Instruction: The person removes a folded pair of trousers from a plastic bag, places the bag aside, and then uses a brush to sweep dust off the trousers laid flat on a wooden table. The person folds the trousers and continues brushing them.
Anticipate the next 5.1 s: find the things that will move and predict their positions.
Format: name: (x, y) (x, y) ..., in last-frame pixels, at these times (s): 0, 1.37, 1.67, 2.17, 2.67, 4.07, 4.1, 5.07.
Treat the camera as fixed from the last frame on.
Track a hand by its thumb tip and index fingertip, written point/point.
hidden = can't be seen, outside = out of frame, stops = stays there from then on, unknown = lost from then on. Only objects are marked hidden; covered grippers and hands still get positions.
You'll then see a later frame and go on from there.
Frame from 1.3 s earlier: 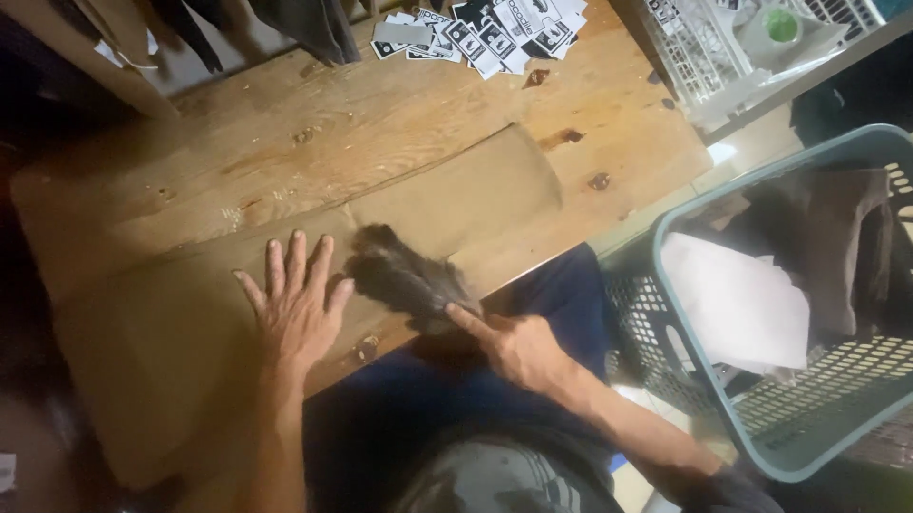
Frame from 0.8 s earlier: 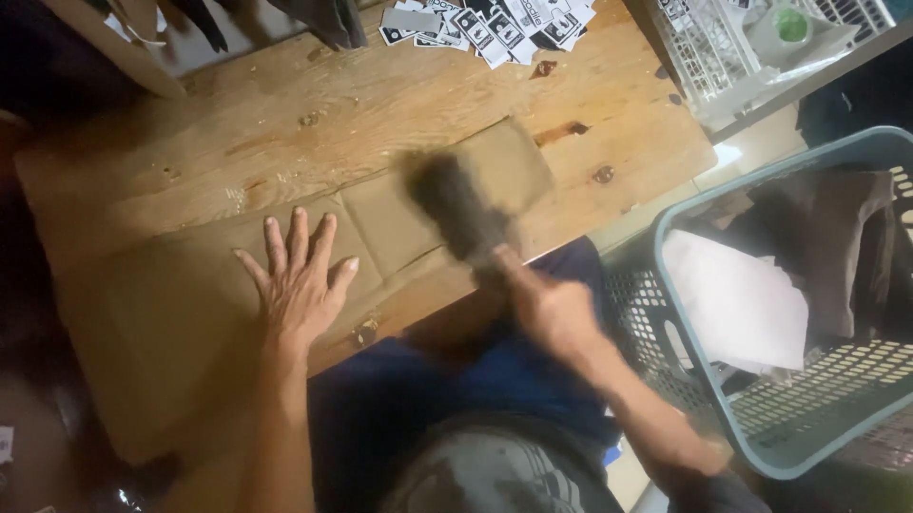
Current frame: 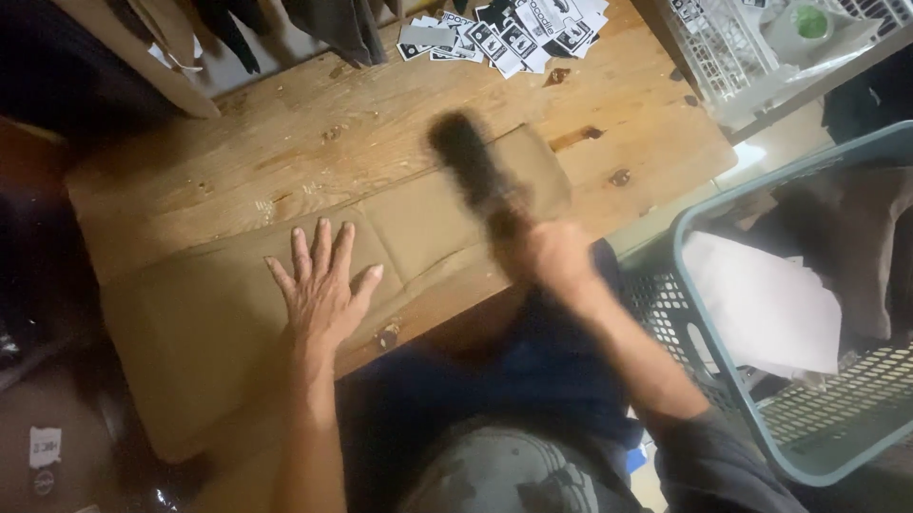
dark feather duster: (485, 182) (625, 131) (625, 131) (625, 131) (625, 131) (491, 174) (464, 198) (555, 169)
left hand: (379, 270)/(347, 230) (364, 263)/(348, 229) (371, 261)/(358, 233) (498, 209)/(496, 200) (520, 195)/(509, 182) (291, 319)/(250, 321) (291, 318)/(248, 317) (294, 313)/(244, 293)
right hand: (535, 242)/(529, 227) (551, 205)/(572, 196) (551, 204)/(552, 210) (522, 209)/(534, 193) (533, 205)/(545, 183) (528, 244)/(515, 210) (512, 257)/(494, 225) (564, 257)/(558, 211)

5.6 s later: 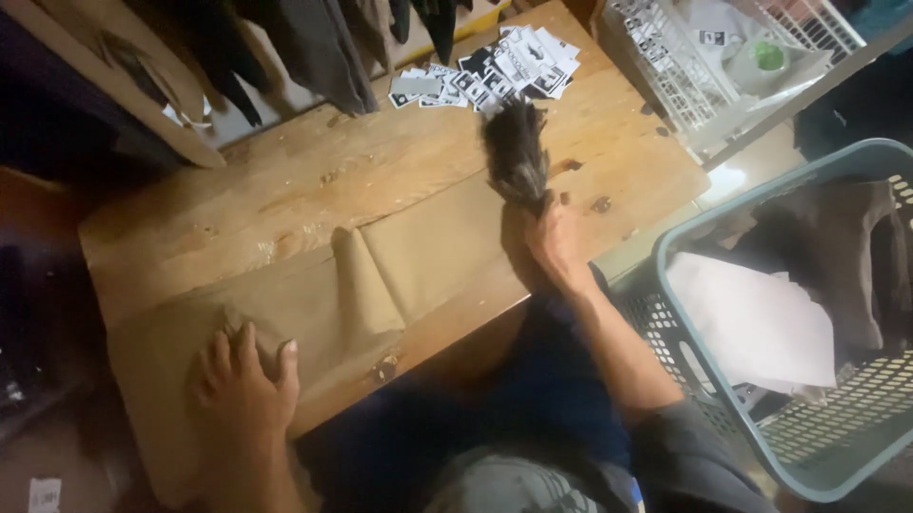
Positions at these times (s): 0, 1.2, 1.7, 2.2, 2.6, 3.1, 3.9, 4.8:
dark feather duster: (519, 165) (558, 168) (483, 249) (603, 155) (604, 165) (604, 165) (662, 124) (470, 226)
khaki trousers: (337, 299) (343, 287) (349, 280) (342, 297) (342, 295) (347, 289) (373, 280) (375, 276)
left hand: (289, 344)/(249, 326) (325, 315)/(277, 292) (324, 315)/(277, 292) (345, 268)/(329, 256) (369, 274)/(344, 260) (259, 336)/(226, 326) (355, 283)/(332, 275) (355, 280)/(331, 273)
right hand: (529, 209)/(543, 202) (560, 226)/(561, 199) (536, 303)/(523, 290) (602, 191)/(607, 167) (546, 181)/(562, 172) (563, 188)/(564, 182) (615, 143)/(644, 123) (530, 263)/(509, 242)

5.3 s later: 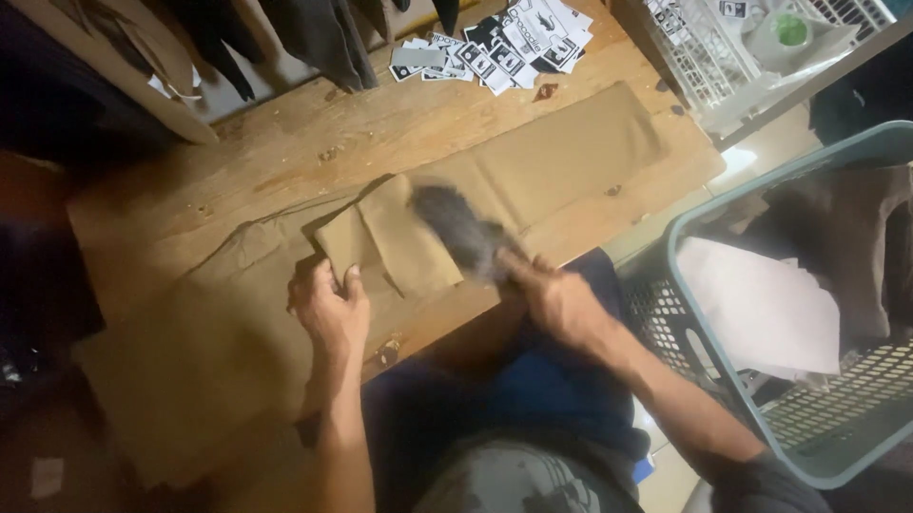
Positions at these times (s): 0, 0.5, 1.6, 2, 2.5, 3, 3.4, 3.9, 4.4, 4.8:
dark feather duster: (471, 238) (493, 196) (531, 169) (586, 201) (421, 233) (497, 215) (572, 128) (493, 191) (535, 144) (524, 154)
khaki trousers: (374, 264) (372, 265) (369, 275) (371, 272) (371, 272) (371, 272) (371, 272) (383, 264) (423, 234) (425, 234)
left hand: (354, 269)/(331, 260) (351, 269)/(329, 261) (321, 306)/(276, 275) (324, 308)/(279, 274) (322, 311)/(277, 277) (322, 310)/(278, 276) (322, 310)/(278, 276) (339, 300)/(295, 267) (389, 268)/(348, 236) (389, 264)/(348, 236)
right hand: (549, 274)/(534, 244) (536, 251)/(519, 209) (557, 235)/(549, 200) (598, 269)/(593, 231) (468, 274)/(455, 247) (565, 258)/(542, 220) (605, 210)/(613, 164) (538, 212)/(531, 173) (573, 194)/(577, 152) (557, 214)/(555, 180)

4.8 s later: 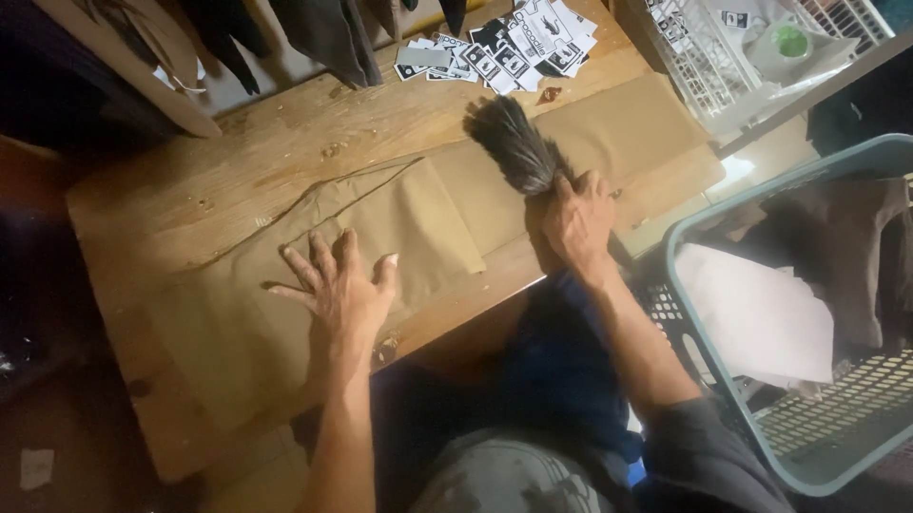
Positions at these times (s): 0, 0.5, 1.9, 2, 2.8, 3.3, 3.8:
dark feather duster: (525, 154) (523, 149) (379, 213) (382, 223) (554, 196) (404, 273) (494, 166)
left hand: (389, 260)/(348, 232) (438, 220)/(419, 241) (261, 323)/(247, 333) stops
right hand: (556, 214)/(555, 180) (557, 204)/(558, 164) (425, 284)/(413, 234) (427, 284)/(415, 245) (571, 275)/(578, 247) (472, 313)/(448, 290) (552, 221)/(553, 205)

